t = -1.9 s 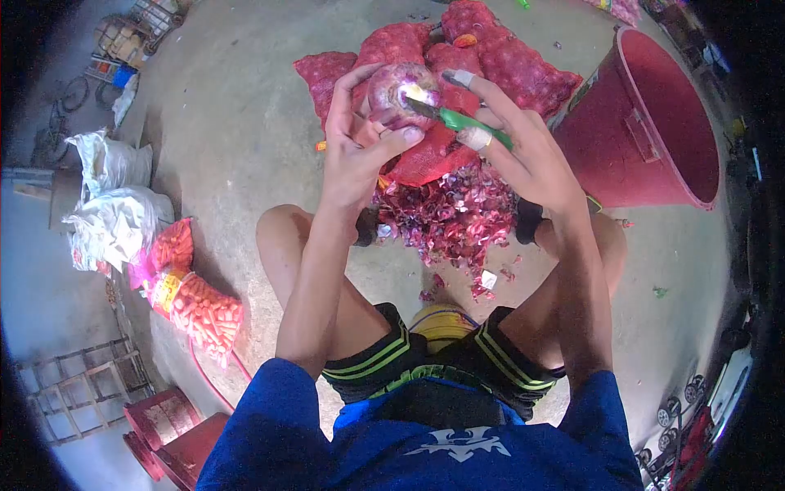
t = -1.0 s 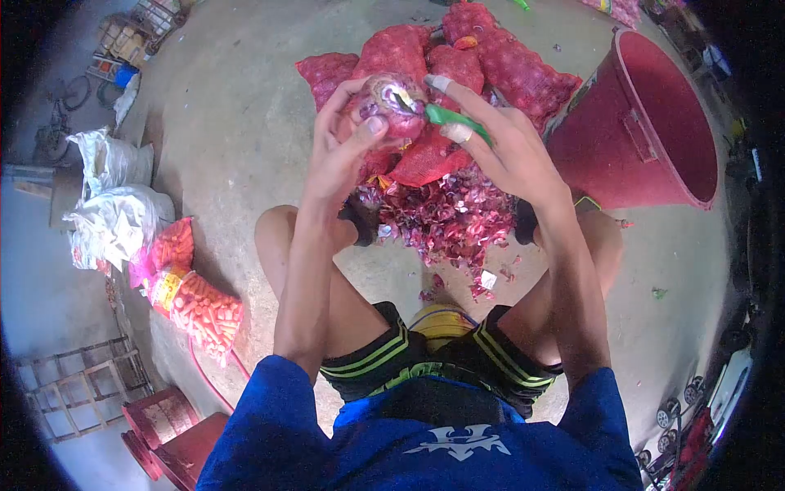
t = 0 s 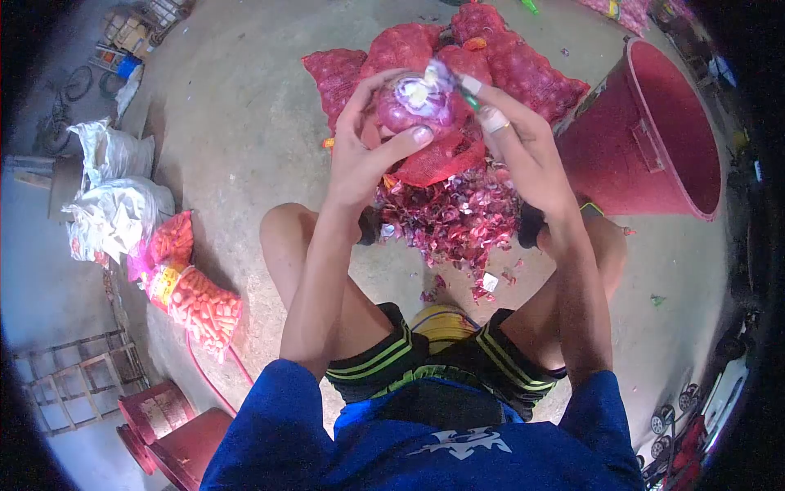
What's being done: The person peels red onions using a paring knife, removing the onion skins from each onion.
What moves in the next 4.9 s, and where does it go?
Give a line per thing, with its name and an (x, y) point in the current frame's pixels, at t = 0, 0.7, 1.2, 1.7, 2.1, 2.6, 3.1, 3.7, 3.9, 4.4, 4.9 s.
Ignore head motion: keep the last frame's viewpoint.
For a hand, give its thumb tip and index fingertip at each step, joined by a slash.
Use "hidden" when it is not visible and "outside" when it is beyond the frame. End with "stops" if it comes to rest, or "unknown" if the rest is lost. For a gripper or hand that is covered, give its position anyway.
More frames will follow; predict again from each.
green-handled paring knife: (470, 99) (470, 105) (515, 75) (452, 134) (455, 129) (424, 122) (437, 93) (488, 65) (495, 67) (454, 118) (469, 99)
red onion: (416, 104) (403, 98) (406, 96) (385, 103) (375, 94) (381, 98) (389, 96) (406, 100) stops
left hand: (428, 131)/(399, 70) (423, 141)/(393, 69) (428, 125)/(399, 76) (411, 130)/(366, 69) (398, 120)/(369, 76) (409, 112)/(351, 82) (425, 107)/(358, 80) (399, 125)/(399, 74) (379, 118)/(396, 75) (375, 109)/(392, 81) (379, 107)/(405, 83)
right hand: (484, 117)/(462, 81) (483, 123)/(477, 91) (478, 108)/(489, 63) (474, 150)/(455, 125) (476, 147)/(459, 124) (440, 141)/(431, 90) (445, 107)/(436, 65) (494, 82)/(485, 54) (496, 77)/(495, 48) (462, 134)/(455, 64) (480, 113)/(460, 71)

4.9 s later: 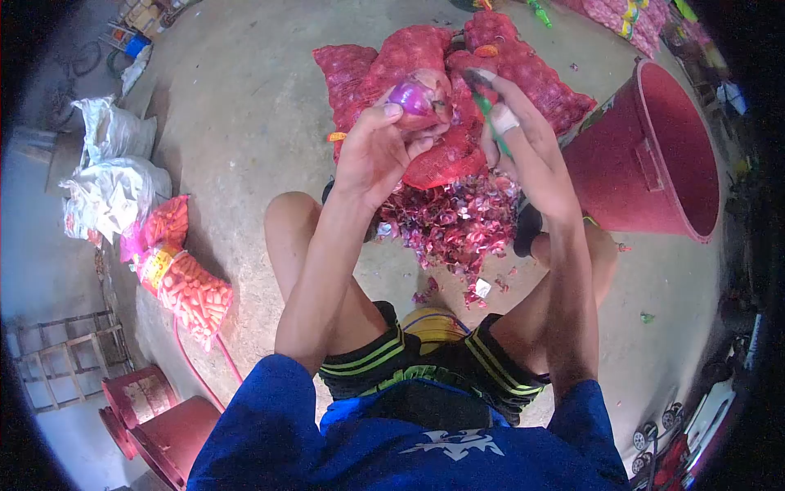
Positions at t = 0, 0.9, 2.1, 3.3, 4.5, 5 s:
green-handled paring knife: (483, 104) (491, 97) (500, 106) (464, 110) (543, 99) (578, 104)
red onion: (420, 99) (417, 95) (424, 104) (424, 90) (459, 108) (450, 83)
left hand: (395, 104)/(421, 83) (385, 114)/(418, 78) (442, 131)/(421, 66) (447, 120)/(401, 59) (437, 118)/(447, 77) (407, 80)/(451, 70)
right hand: (494, 119)/(477, 77) (503, 117)/(499, 73) (514, 121)/(511, 77) (475, 130)/(487, 69) (517, 99)/(509, 74) (553, 95)/(550, 73)

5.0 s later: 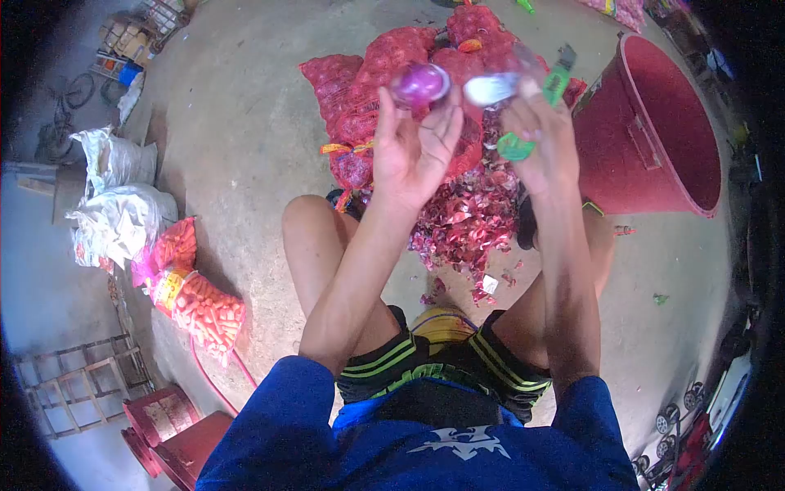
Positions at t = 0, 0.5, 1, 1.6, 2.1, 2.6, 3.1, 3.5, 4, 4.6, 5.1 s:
green-handled paring knife: (553, 88) (465, 93) (428, 112) (446, 89) (433, 113) (473, 73) (501, 79) (446, 126) (448, 132) (464, 82) (433, 108)
red onion: (421, 86) (415, 95) (403, 92) (412, 100) (398, 105) (413, 110) (405, 114) (392, 113) (399, 119) (415, 113) (397, 102)
left hand: (376, 89)/(421, 73) (384, 85)/(421, 79) (373, 91)/(426, 80) (393, 90)/(414, 87) (404, 113)/(379, 87) (421, 133)/(399, 87) (386, 115)/(413, 91) (420, 141)/(389, 76) (399, 122)/(387, 84) (409, 134)/(405, 80) (403, 121)/(378, 76)
right hand: (524, 83)/(521, 61) (480, 119)/(469, 80) (444, 136)/(440, 73) (453, 106)/(436, 70) (447, 132)/(433, 78) (477, 89)/(462, 53) (503, 78)/(487, 51) (461, 142)/(441, 89) (458, 149)/(432, 100) (475, 100)/(459, 70) (449, 131)/(430, 80)

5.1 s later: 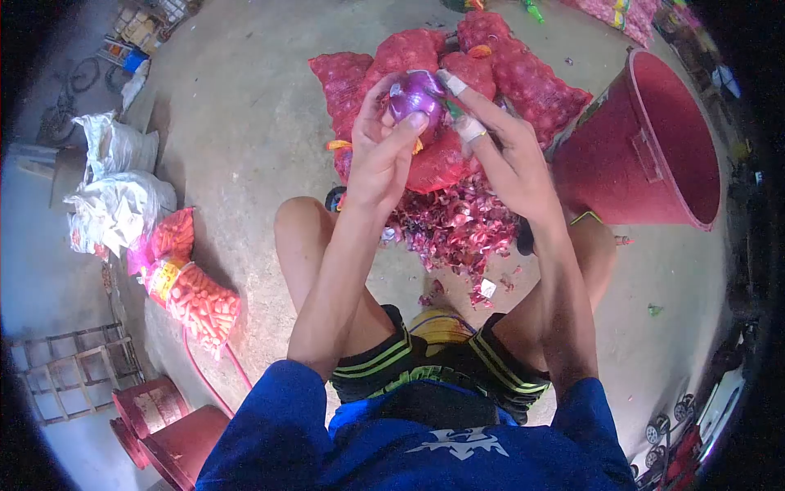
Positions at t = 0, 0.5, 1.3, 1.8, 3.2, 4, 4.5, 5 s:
green-handled paring knife: (453, 109) (455, 108) (508, 83) (525, 85) (447, 104) (466, 140) (463, 137) (459, 137)
red onion: (417, 101) (415, 99) (424, 100) (438, 112) (415, 107) (420, 125) (416, 132) (412, 118)
left hand: (423, 120)/(398, 74) (434, 120)/(394, 73) (421, 115)/(417, 79) (451, 122)/(436, 86) (420, 124)/(397, 80) (377, 97)/(429, 112) (396, 100)/(419, 114) (367, 102)/(418, 106)
right hand: (467, 132)/(452, 81) (463, 131)/(454, 82) (508, 92)/(496, 65) (527, 88)/(515, 65) (458, 125)/(444, 78) (473, 155)/(455, 102) (477, 161)/(453, 126) (470, 155)/(457, 91)

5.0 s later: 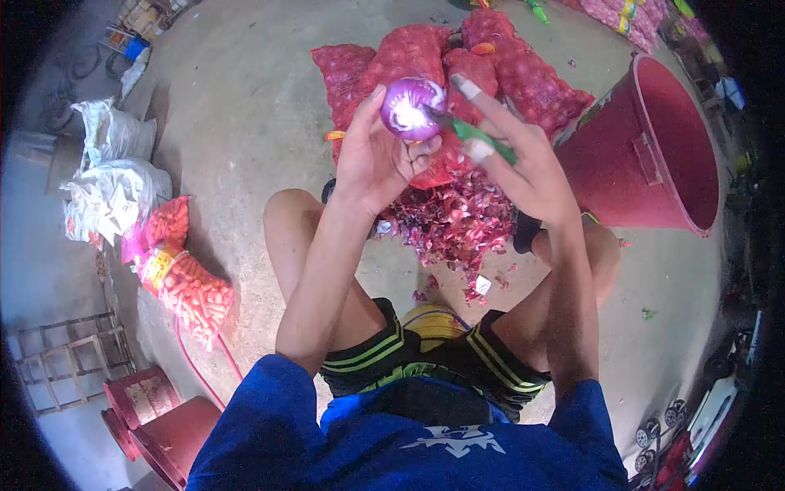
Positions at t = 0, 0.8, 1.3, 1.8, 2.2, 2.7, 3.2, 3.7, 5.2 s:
green-handled paring knife: (464, 128) (519, 143) (558, 159) (590, 175) (610, 186) (607, 184) (595, 163) (526, 106) (474, 123)
red onion: (415, 109) (430, 138) (647, 151) (689, 145) hidden hidden hidden hidden hidden
red onion: hidden hidden hidden hidden hidden hidden (494, 133) (430, 106) (437, 94)
left hand: (371, 90)/(423, 96) (442, 165)/(427, 74) (673, 218)/(723, 140) (637, 82)/(644, 55) (476, 142)/(472, 134) (444, 130)/(450, 111) (502, 142)/(500, 120) (415, 91)/(435, 96) (446, 129)/(421, 58)
right hand: (474, 147)/(464, 82) (506, 142)/(505, 122) (528, 167)/(529, 154) (587, 182)/(592, 163) (609, 189)/(610, 169) (605, 181)/(608, 182) (602, 179)/(607, 156) (491, 124)/(501, 88) (484, 144)/(487, 83)

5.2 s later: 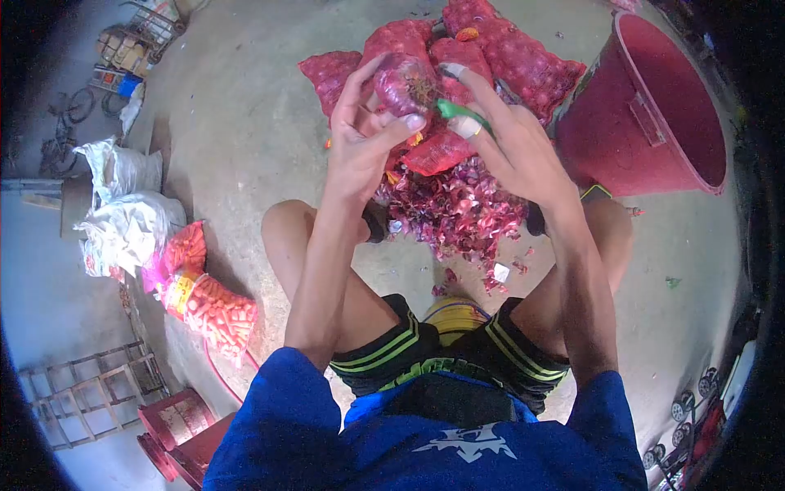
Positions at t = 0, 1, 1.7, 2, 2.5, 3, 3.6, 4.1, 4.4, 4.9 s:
green-handled paring knife: (449, 109) (439, 105) (461, 69) (451, 83) (435, 108) (445, 118) (431, 98) (430, 94) (468, 60) (434, 120)
red onion: (406, 87) (396, 111) (393, 91) (379, 79) (380, 90) (369, 92) (388, 91) (391, 93) (392, 96) (393, 107)
left hand: (420, 120)/(385, 54) (381, 111)/(387, 84) (395, 110)/(373, 71) (360, 101)/(356, 64) (403, 113)/(363, 65) (382, 118)/(355, 66) (416, 110)/(357, 70) (419, 114)/(364, 75) (410, 130)/(372, 70) (418, 135)/(382, 74)
right hand: (463, 128)/(455, 66) (454, 121)/(429, 69) (464, 81)/(450, 49) (493, 79)/(488, 55) (454, 127)/(432, 82) (463, 133)/(444, 93) (443, 122)/(427, 72) (445, 114)/(426, 73) (473, 78)/(461, 46) (450, 135)/(426, 83)

